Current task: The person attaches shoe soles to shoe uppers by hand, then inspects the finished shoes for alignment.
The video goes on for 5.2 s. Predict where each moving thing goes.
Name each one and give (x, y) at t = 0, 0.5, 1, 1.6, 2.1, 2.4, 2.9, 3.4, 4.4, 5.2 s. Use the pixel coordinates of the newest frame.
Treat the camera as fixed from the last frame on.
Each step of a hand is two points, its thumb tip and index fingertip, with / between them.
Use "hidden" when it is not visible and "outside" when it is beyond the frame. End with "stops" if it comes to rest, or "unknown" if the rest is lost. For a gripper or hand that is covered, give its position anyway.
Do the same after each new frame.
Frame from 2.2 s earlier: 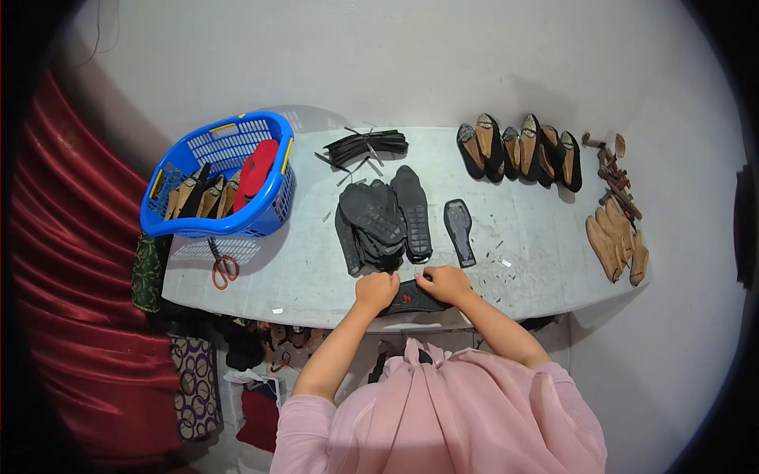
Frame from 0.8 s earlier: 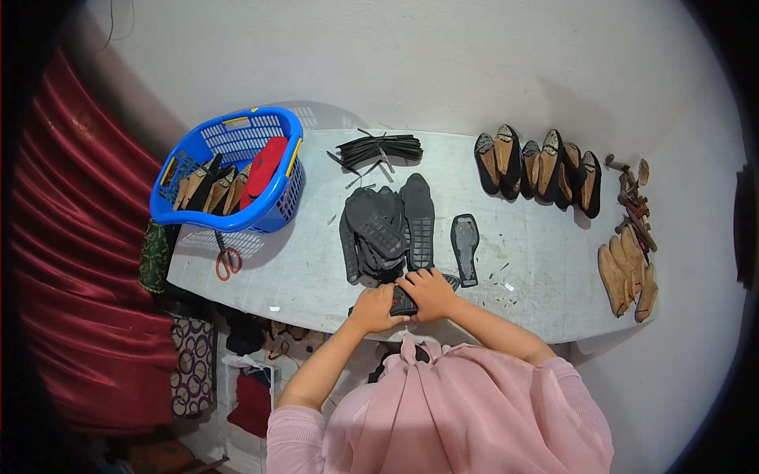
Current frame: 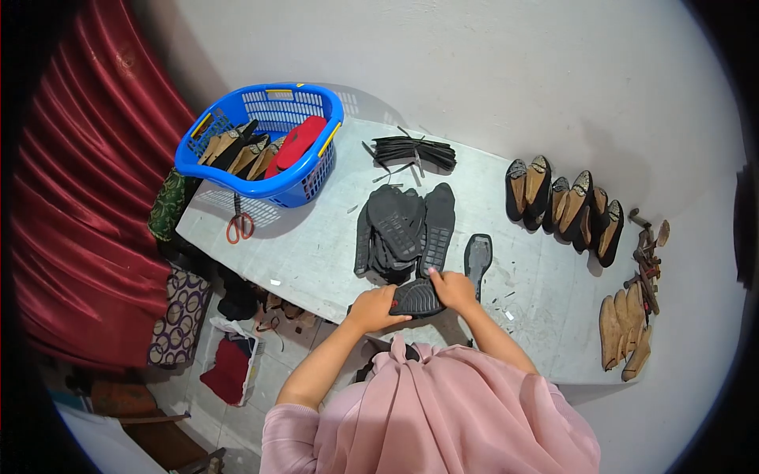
black loafer with gold-patterned toe: (410, 300) (408, 307) (397, 313) (391, 311) (396, 310) (401, 308) (414, 303) (414, 298) (416, 299) (410, 305)
left hand: (409, 320)/(394, 290) (411, 317)/(397, 294) (376, 297)/(370, 306) (368, 292)/(367, 307) (362, 291)/(363, 306) (364, 287)/(364, 303) (407, 299)/(393, 285) (426, 309)/(406, 280) (406, 316)/(409, 287) (395, 312)/(410, 314)
right hand: (430, 271)/(436, 279) (416, 282)/(425, 282) (408, 287)/(420, 292) (378, 299)/(389, 295) (397, 289)/(407, 279) (407, 287)/(427, 285) (440, 280)/(448, 292) (419, 321)/(418, 288) (428, 320)/(418, 284) (427, 268)/(429, 244)

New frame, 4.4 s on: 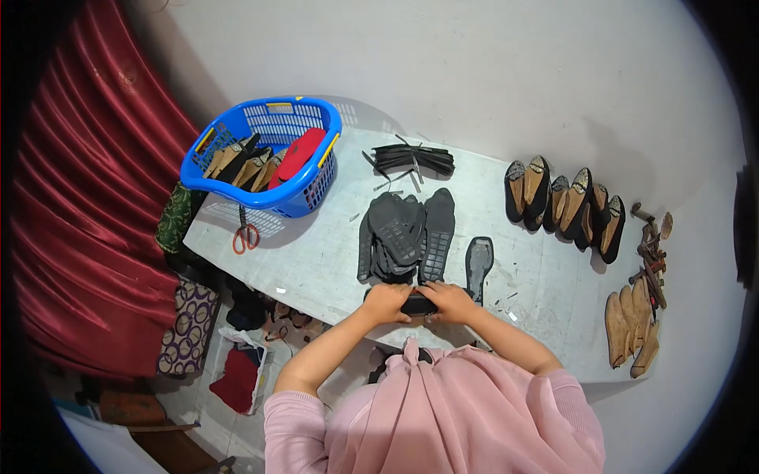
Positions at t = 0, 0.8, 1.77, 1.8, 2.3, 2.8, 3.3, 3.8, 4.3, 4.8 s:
black loafer with gold-patterned toe: (417, 302) (411, 309) (312, 238) (299, 230) (212, 131) (247, 153) (253, 169) stops
left hand: (408, 319)/(410, 291) (395, 315)/(411, 317) (302, 298)/(303, 251) (290, 291)/(291, 243) (212, 176)/(221, 133) (231, 189)/(240, 179) (240, 184)/(236, 183) (190, 150)/(196, 143) (283, 214)/(292, 214) (407, 256)/(401, 234)
right hand: (430, 323)/(419, 287) (425, 271)/(427, 247) (326, 207)/(338, 185) (312, 200)/(324, 177) (214, 120)/(223, 99) (252, 137)/(259, 136) (265, 152)/(283, 147) (276, 115)/(283, 102) (435, 270)/(451, 261) (480, 281)/(485, 271)

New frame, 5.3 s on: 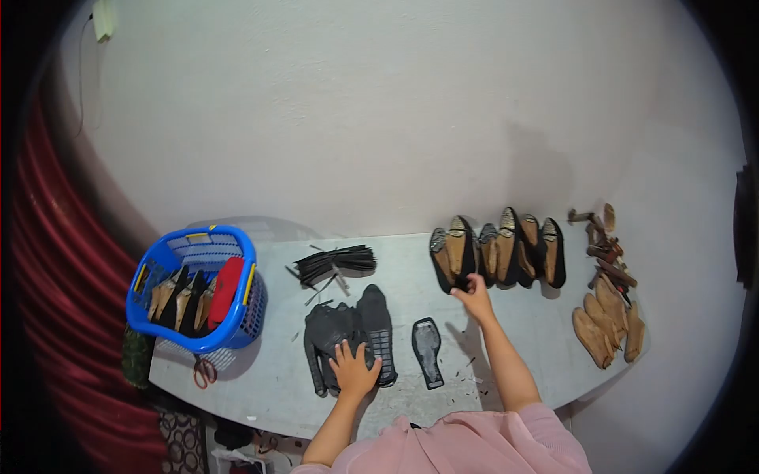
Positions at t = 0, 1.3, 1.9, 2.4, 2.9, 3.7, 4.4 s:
black loafer with gold-patterned toe: (460, 249) (371, 356) (287, 391) (316, 385) (374, 369) (371, 383) (373, 386)
black rubber shoe sole: (377, 329) (377, 329) (377, 334) (372, 333) (459, 349) (386, 363) (389, 366)
left hand: (380, 362)/(363, 346) (359, 365)/(361, 355) (262, 402)/(275, 382) (306, 401)/(302, 378) (364, 387)/(357, 355) (374, 400)/(358, 355) (378, 406)/(360, 357)
right hand: (451, 291)/(466, 276) (400, 398)/(392, 380) (384, 332)/(395, 326) (386, 335)/(387, 323) (469, 336)/(444, 324) (384, 397)/(398, 355) (383, 396)/(400, 353)

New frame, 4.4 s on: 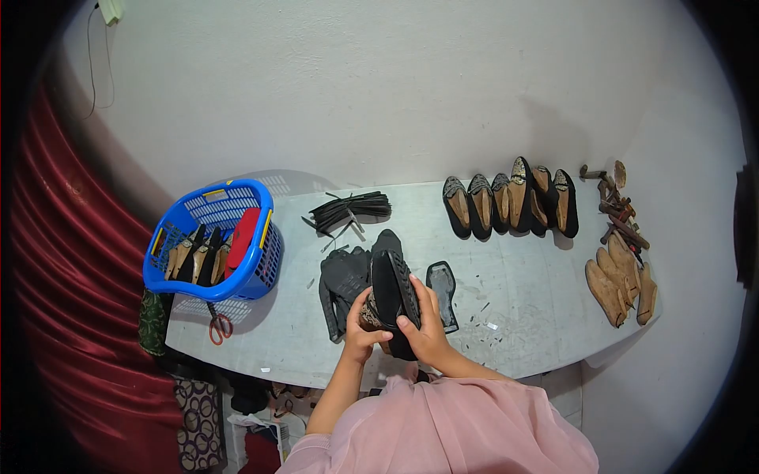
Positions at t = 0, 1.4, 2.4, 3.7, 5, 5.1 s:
black loafer with gold-patterned toe: (387, 315) (398, 330) (386, 348) (396, 360) stops
black rubber shoe sole: (402, 288) (396, 326) (387, 343) (395, 355) stops
left hand: (392, 337)/(374, 287) (373, 321)/(376, 303) (339, 335)/(345, 329) (380, 338)/(375, 341) (380, 374)/(384, 353) (378, 375)/(384, 354)
right hand: (396, 320)/(413, 275) (401, 352)/(397, 317) (426, 359)/(425, 333) (418, 347)/(428, 336) (424, 332)/(425, 333) (424, 333)/(426, 334)

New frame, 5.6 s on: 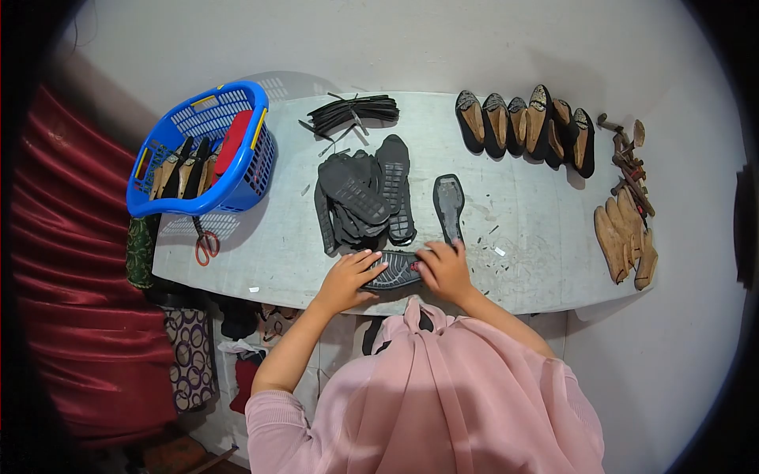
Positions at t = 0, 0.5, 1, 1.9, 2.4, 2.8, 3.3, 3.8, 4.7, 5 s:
black loafer with gold-patterned toe: (397, 275) (399, 273) (416, 272) (427, 270) (427, 270) (426, 269) (421, 268) (418, 265) (410, 262) (410, 260)
left hand: (369, 295)/(387, 265) (375, 285)/(383, 253) (394, 261)/(385, 264) (398, 291)/(409, 243) (397, 288)/(406, 246) (396, 287)/(403, 246) (391, 260)/(394, 249) (401, 255)/(398, 234) (411, 266)/(407, 237) (410, 266)/(407, 236)
right hand: (418, 271)/(419, 253) (432, 280)/(419, 251) (444, 260)/(441, 248) (455, 284)/(460, 250) (455, 284)/(463, 255) (455, 283)/(461, 254) (458, 245)/(457, 228) (429, 243)/(441, 217) (419, 243)/(426, 226) (422, 243)/(429, 221)

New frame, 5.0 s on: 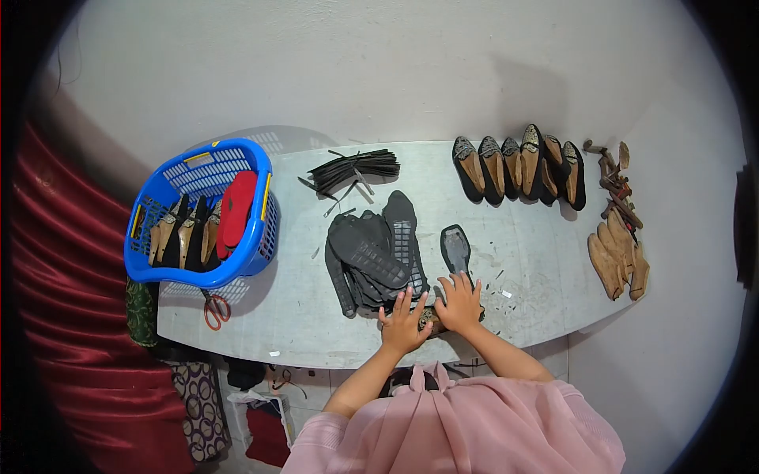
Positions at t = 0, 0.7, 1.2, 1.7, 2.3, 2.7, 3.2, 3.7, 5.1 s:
black loafer with gold-patterned toe: (429, 316) (438, 322) (439, 322) (433, 322) (423, 325) (422, 328) (430, 325) (434, 322) (423, 344)
left hand: (430, 321)/(425, 295) (414, 327)/(412, 312) (410, 327)/(408, 308) (413, 338)/(411, 320) (412, 337)/(391, 314) (405, 342)/(382, 320) (393, 330)/(381, 331) (401, 328)/(381, 334) (405, 349)/(392, 339)
right hand: (439, 300)/(443, 278) (468, 301)/(467, 299) (473, 301)/(471, 290) (453, 328)/(443, 315) (411, 316)/(412, 285) (407, 318)/(409, 288) (439, 321)/(444, 297) (452, 325)/(455, 301) (447, 350)/(433, 323)

